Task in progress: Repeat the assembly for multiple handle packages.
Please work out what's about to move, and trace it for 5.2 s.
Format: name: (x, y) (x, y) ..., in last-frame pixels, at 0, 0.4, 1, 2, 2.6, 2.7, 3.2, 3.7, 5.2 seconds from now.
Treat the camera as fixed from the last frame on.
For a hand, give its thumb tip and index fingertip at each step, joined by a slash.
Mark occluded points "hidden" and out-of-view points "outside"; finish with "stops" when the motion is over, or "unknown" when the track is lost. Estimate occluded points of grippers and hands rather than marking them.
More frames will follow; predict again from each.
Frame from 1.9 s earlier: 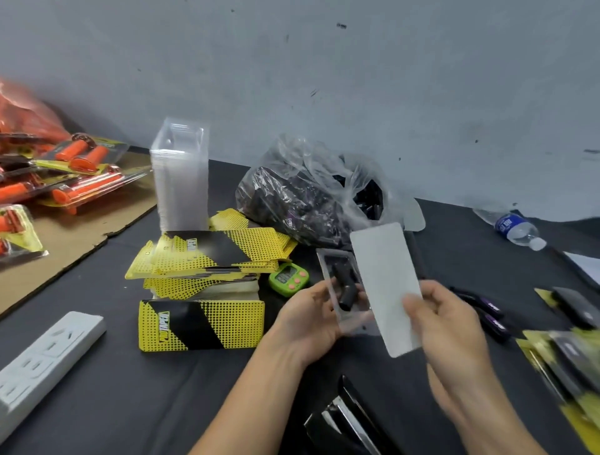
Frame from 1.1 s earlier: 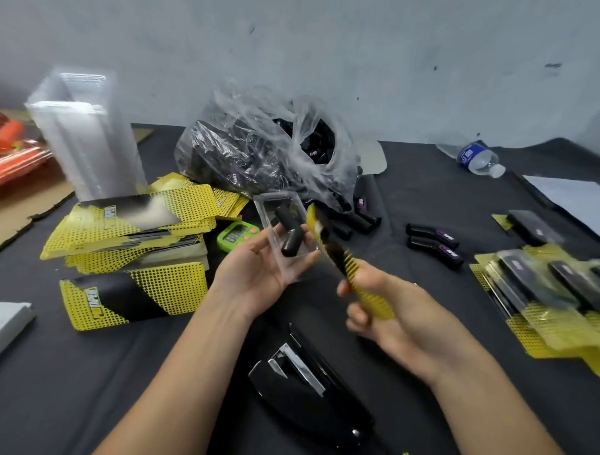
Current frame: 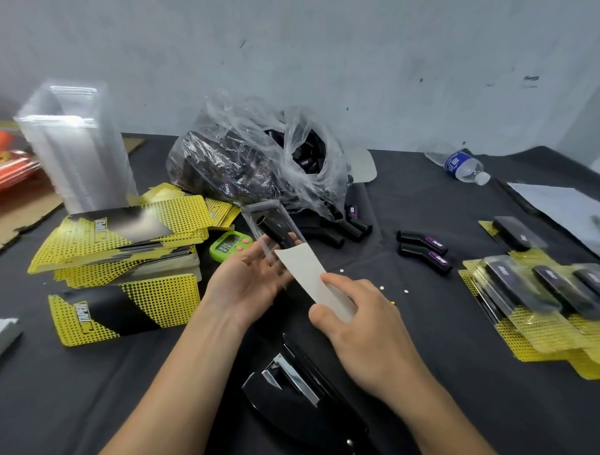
clear plastic blister shell: (277, 238) (277, 237) (269, 235) (298, 272) (320, 271) (319, 272) (307, 254) (296, 252) (297, 250)
black angled handle with purple label: (277, 233) (277, 239) (278, 243) (303, 270) (327, 266) (326, 267) (310, 250) (301, 250) (301, 249)
yellow and black backing card: (317, 283) (312, 285) (303, 291) (341, 274) (363, 271) (361, 272) (340, 298) (327, 313) (328, 309)
left hand: (273, 241)/(291, 233) (266, 223)/(288, 229) (273, 230)/(288, 235) (298, 254)/(308, 247) (308, 278)/(306, 267) (304, 279)/(303, 277) (291, 275)/(297, 276) (280, 273)/(286, 271) (282, 270)/(286, 265)
right hand: (312, 304)/(321, 269) (306, 315)/(324, 267) (296, 337)/(325, 309) (317, 298)/(328, 274) (344, 283)/(348, 275) (345, 284)/(350, 275) (355, 291)/(345, 265) (341, 305)/(328, 280) (347, 307)/(334, 292)

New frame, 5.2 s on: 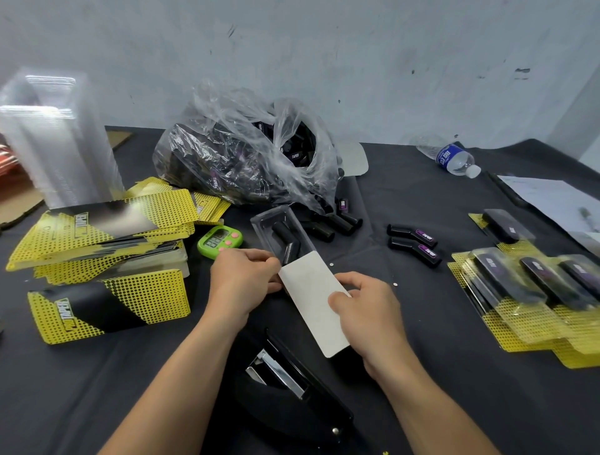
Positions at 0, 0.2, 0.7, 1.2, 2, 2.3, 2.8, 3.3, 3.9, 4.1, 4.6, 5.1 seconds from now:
clear plastic blister shell: (286, 244) (289, 245) (304, 249) (303, 248) (304, 249) (304, 248) (309, 249) (311, 229) (306, 239) (304, 243) (299, 252) (306, 247)
black angled handle with purple label: (290, 243) (292, 243) (308, 250) (309, 250) (309, 251) (309, 250) (312, 248) (310, 227) (305, 234) (303, 236) (298, 242) (304, 238)
yellow and black backing card: (317, 303) (316, 310) (332, 324) (338, 321) (338, 325) (338, 324) (332, 319) (326, 290) (309, 263) (319, 247) (298, 254) (305, 248)
left hand: (272, 265)/(276, 260) (275, 266)/(271, 253) (286, 273)/(285, 260) (291, 280)/(292, 266) (282, 266)/(291, 282) (284, 272)/(291, 275) (297, 280)/(296, 269) (300, 277)/(299, 262) (287, 259)/(305, 273) (287, 247)/(282, 232) (300, 265)/(309, 250) (304, 269)/(316, 245)
right hand: (336, 300)/(323, 285) (330, 301)/(319, 286) (326, 285)/(333, 297) (334, 286)/(336, 298) (333, 286)/(334, 301) (333, 283)/(337, 297) (329, 273)/(349, 300) (328, 282)/(322, 293) (328, 299)/(317, 296) (341, 283)/(337, 292) (287, 320)/(297, 301) (321, 290)/(314, 292)

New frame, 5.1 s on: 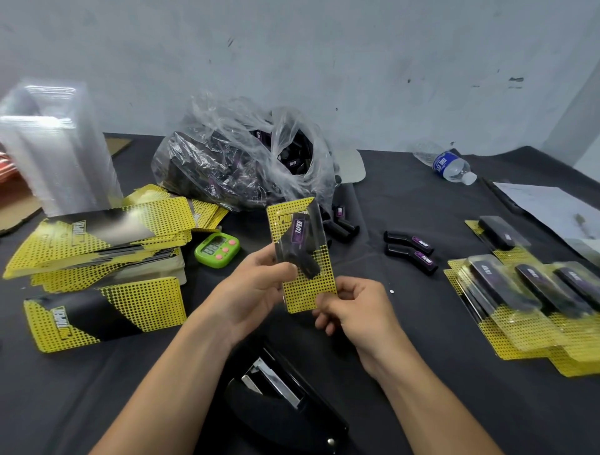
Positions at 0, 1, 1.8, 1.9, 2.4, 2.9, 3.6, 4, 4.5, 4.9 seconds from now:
clear plastic blister shell: (302, 254) (281, 253) (266, 240) (264, 235) (276, 234) (292, 244) (290, 242) stops
black angled handle with purple label: (300, 246) (280, 245) (260, 230) (256, 225) (268, 222) (288, 235) (284, 231) stops
yellow and black backing card: (301, 255) (280, 254) (265, 241) (263, 236) (275, 236) (291, 246) (289, 244) stops
black stapler: (286, 399) (286, 399) (324, 331) (326, 329) (310, 337) stops
left hand: (300, 276)/(312, 252) (284, 271)/(280, 244) (267, 258)/(253, 233) (262, 251)/(250, 227) (271, 253)/(269, 222) (291, 267)/(295, 232) (285, 261)/(286, 232) stops
right hand: (317, 298)/(310, 299) (291, 319)/(312, 322) (340, 340)/(300, 311) (342, 337)/(304, 311) (309, 345)/(289, 304) (308, 342)/(288, 305) (301, 333)/(289, 305) stops

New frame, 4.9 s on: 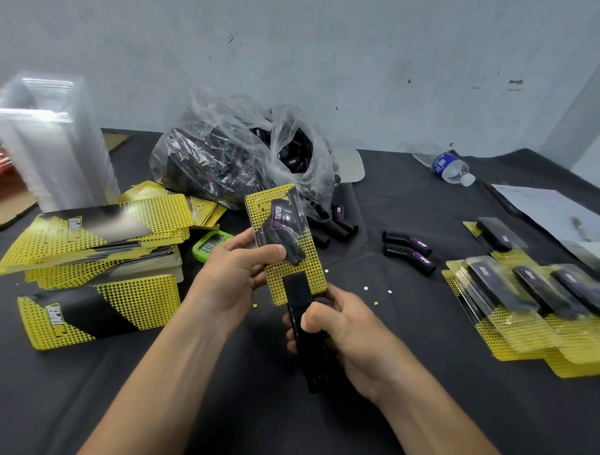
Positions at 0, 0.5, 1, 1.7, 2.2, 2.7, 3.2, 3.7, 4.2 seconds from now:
clear plastic blister shell: (286, 242) (291, 243) (266, 240) (327, 237) (328, 225) (337, 220) (337, 226) (357, 258) (335, 236)
black angled handle with purple label: (282, 231) (286, 232) (259, 225) (331, 225) (330, 214) (339, 210) (333, 233) (337, 234) (341, 234)
yellow and black backing card: (285, 244) (290, 245) (265, 241) (326, 238) (328, 226) (336, 221) (337, 226) (354, 248) (332, 235)
black stapler: (307, 332) (312, 336) (313, 337) (331, 337) stops
left hand: (285, 259)/(282, 230) (288, 260)/(293, 233) (261, 244)/(257, 224) (303, 238)/(315, 234) (309, 263)/(311, 252) (308, 270)/(309, 253) (315, 263)/(323, 253) (303, 268)/(317, 256) (295, 252)/(295, 237)
right hand: (300, 330)/(287, 308) (302, 326)/(290, 309) (308, 337)/(290, 316) (326, 270)/(318, 268) (335, 268)/(329, 266) (339, 275)/(336, 267) (340, 274)/(335, 263) (345, 267)/(326, 251) (335, 264)/(330, 265)

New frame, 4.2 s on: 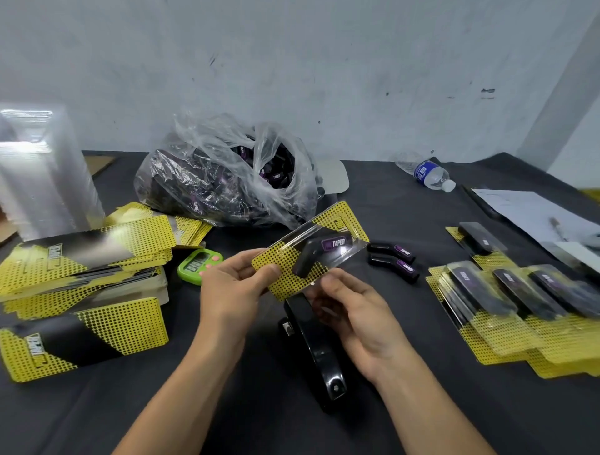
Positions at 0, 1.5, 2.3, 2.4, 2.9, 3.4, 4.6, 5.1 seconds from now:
clear plastic blister shell: (313, 251) (416, 299) (448, 298) (445, 297) (458, 309) stops
black angled handle with purple label: (319, 249) (415, 296) (448, 294) (445, 292) (455, 300) stops
yellow and black backing card: (310, 250) (411, 302) (444, 301) (441, 300) (459, 314) stops
clear plastic blister shell: hidden hidden hidden hidden hidden outside outside (32, 105)
left hand: (278, 268)/(277, 253) (440, 304)/(422, 297) (445, 334)/(449, 302) (437, 334)/(448, 309) (246, 238)/(265, 223) outside outside (9, 111)/(2, 95)
right hand: (317, 278)/(312, 279) (439, 346)/(439, 308) (476, 340)/(473, 299) (468, 341)/(455, 303) (302, 274)/(285, 253) (60, 185)/(79, 166) (64, 106)/(66, 131) (75, 136)/(75, 138)

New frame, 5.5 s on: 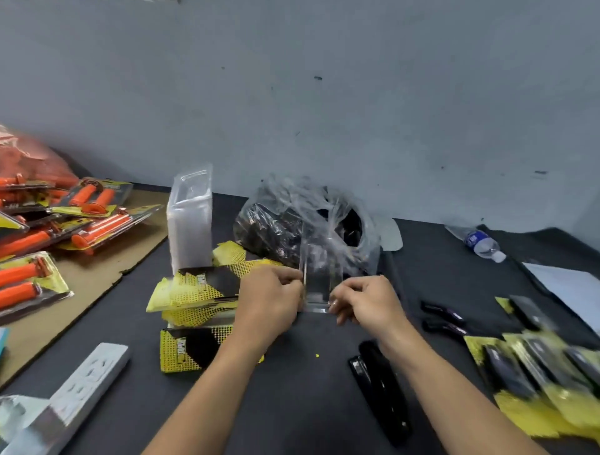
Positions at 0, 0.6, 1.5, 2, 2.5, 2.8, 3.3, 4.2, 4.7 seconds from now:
black stapler: (381, 391) (381, 391) (404, 335) (413, 366) stops
clear plastic blister shell: (321, 267) (337, 308) (327, 306) (326, 309) (325, 313) (325, 315) (337, 319) (333, 328) (339, 312)
yellow and black backing card: hidden hidden (222, 283) (223, 286) (260, 276) (377, 325) (381, 379) stops
black angled handle with purple label: (361, 300) (361, 300) (361, 300) (361, 300) (361, 300) (361, 300) (361, 300) (360, 326) (362, 333)
left hand: (294, 287)/(305, 282) (326, 330)/(328, 325) (318, 338)/(316, 310) unknown
right hand: (338, 296)/(332, 307) (358, 324)/(364, 336) (385, 332)/(408, 297) (269, 284)/(243, 276) (299, 276)/(293, 272) (398, 352)/(391, 332) (384, 300)/(377, 294) (355, 330)/(359, 310) (354, 325)/(370, 314)

